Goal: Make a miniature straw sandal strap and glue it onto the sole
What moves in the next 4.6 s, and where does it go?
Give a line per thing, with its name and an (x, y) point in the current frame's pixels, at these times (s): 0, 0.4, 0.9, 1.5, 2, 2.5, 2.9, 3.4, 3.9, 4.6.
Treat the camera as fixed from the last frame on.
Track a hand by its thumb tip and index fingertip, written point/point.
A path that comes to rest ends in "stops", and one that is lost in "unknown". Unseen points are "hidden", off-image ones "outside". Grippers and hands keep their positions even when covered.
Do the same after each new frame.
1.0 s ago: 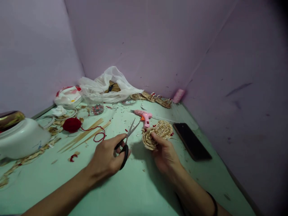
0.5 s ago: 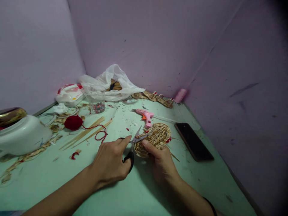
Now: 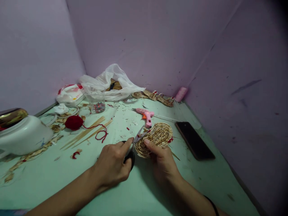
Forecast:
black-handled scissors: (134, 142) (133, 143) (132, 143) (131, 144) (131, 143) (132, 143) (131, 145) (118, 127) (130, 145) (134, 154)
miniature woven straw sandal sole: (154, 139) (153, 140) (153, 140) (152, 141) (151, 142) (154, 141) (152, 142) (153, 136) (149, 143) (150, 146)
left hand: (127, 158)/(134, 139) (124, 157)/(131, 138) (123, 157)/(131, 137) (122, 157)/(131, 136) (122, 157)/(130, 134) (121, 158)/(132, 138) (119, 158)/(132, 138) (121, 137)/(120, 128) (118, 157)/(133, 139) (117, 163)/(136, 152)
right hand: (145, 140)/(146, 136) (144, 143)/(144, 135) (143, 143)/(141, 137) (142, 145)/(141, 137) (141, 147)/(140, 137) (143, 147)/(142, 137) (143, 148)/(141, 140) (146, 139)/(144, 134) (148, 147)/(141, 140) (151, 151)/(141, 142)

